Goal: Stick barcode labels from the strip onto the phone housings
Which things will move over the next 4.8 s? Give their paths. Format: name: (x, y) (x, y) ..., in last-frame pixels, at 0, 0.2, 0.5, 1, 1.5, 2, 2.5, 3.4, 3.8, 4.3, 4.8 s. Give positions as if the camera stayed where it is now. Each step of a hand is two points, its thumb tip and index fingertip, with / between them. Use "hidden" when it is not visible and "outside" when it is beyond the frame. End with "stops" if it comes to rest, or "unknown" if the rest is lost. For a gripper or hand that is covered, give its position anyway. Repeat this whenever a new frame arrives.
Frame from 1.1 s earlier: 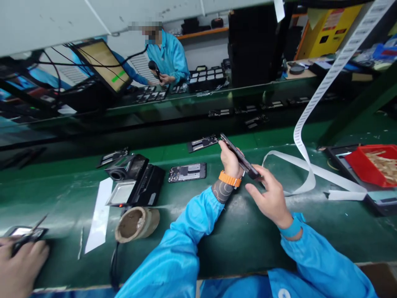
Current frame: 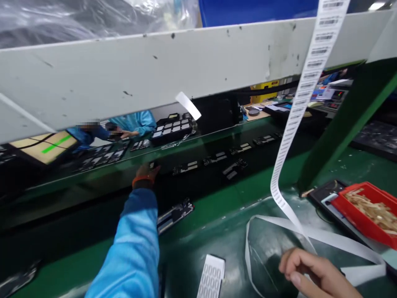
black phone housing: (147, 191) (137, 184) stops
black phone housing: (234, 169) (234, 169) (243, 164) (266, 224) (258, 284) (258, 287) (251, 285) (254, 295) (251, 291) outside outside

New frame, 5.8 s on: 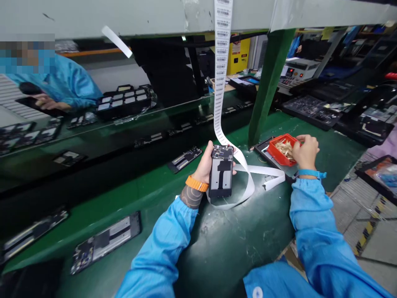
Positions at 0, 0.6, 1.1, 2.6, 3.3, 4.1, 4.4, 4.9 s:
black phone housing: (221, 171) (193, 220) (204, 202) (90, 194) (176, 212) (181, 217) (184, 218) (187, 217)
small white sticker sheet: hidden hidden hidden (177, 215) (197, 211) (192, 214) (192, 219) (195, 217)
long white barcode label strip: (218, 128) (208, 163) (217, 154) stops
left hand: (211, 141)/(237, 151) (170, 182)/(220, 187) (188, 175)/(202, 181) (52, 199)/(76, 174) (174, 220)/(192, 208) (175, 217)/(196, 208) (174, 211)/(200, 215) (179, 209)/(203, 217)
right hand: (299, 141)/(296, 141) (223, 186)/(218, 185) (232, 176)/(236, 176) (187, 204)/(188, 198) (208, 191)/(205, 190) (206, 196)/(207, 195) (211, 192)/(210, 196) (213, 192)/(213, 196)

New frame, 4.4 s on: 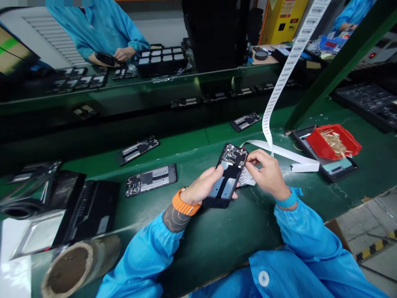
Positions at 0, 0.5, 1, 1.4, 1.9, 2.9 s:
black phone housing: (226, 175) (227, 176) (224, 174) (227, 162) (239, 168) (240, 166)
small white sticker sheet: (246, 175) (246, 175) (241, 167) stops
left hand: (223, 166)/(236, 179) (226, 165)/(237, 181) (218, 152)/(236, 169) (219, 142)/(236, 154) (243, 149)/(245, 146) (246, 152)/(238, 146)

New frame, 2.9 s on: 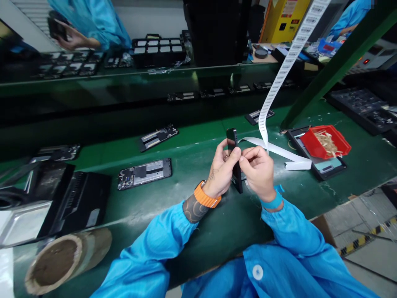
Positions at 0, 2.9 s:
black phone housing: (235, 161) (159, 86)
black phone housing: (258, 116) (244, 107)
left hand: (242, 148)/(235, 142) (251, 124)/(243, 112)
right hand: (239, 156)/(246, 160) (276, 138)/(273, 138)

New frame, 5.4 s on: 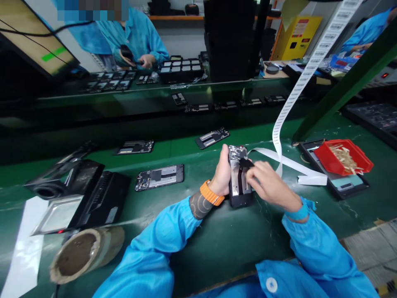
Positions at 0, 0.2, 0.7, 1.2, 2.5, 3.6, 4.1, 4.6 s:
black phone housing: (239, 175) (239, 174) (242, 180) (246, 180) (251, 181) (216, 169) (216, 167) (234, 153)
long white barcode label strip: (276, 134) (276, 134) (276, 134) (276, 134) (268, 139) (275, 134) stops
small white barcode label: hidden hidden hidden hidden (277, 163) (219, 196) (216, 199) hidden
right hand: (249, 179)/(252, 185) (248, 180)/(251, 185) (243, 175)/(239, 177) (246, 185)/(246, 193) (284, 165)/(279, 162) (218, 193)/(227, 196) (214, 195)/(223, 198) (249, 165)/(247, 168)

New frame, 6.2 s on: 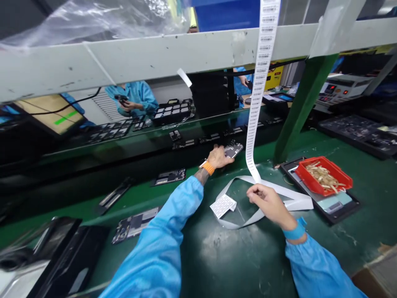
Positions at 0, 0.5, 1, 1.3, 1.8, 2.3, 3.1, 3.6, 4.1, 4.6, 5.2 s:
black phone housing: (230, 152) (232, 205) (218, 211) (221, 217) (230, 220) (226, 217) (225, 216) (226, 219) (230, 220) (210, 204) (235, 188)
left hand: (234, 165)/(226, 155) (236, 212)/(236, 182) (222, 181)/(234, 188) (217, 182)/(245, 194) (239, 200)/(244, 201) (218, 183)/(242, 193) (216, 183)/(235, 195) (221, 184)/(236, 204) (224, 185)/(239, 197) (210, 170)/(228, 178) (234, 160)/(254, 171)
right hand: (248, 195)/(247, 194) (239, 191)/(237, 188) (231, 205)/(228, 201) (228, 210)/(233, 202) (249, 198)/(252, 202) (239, 206)/(238, 209) (226, 207)/(220, 205) (226, 210)/(222, 213) (228, 212)/(228, 218) (307, 167)/(307, 171) (306, 166)/(306, 166)

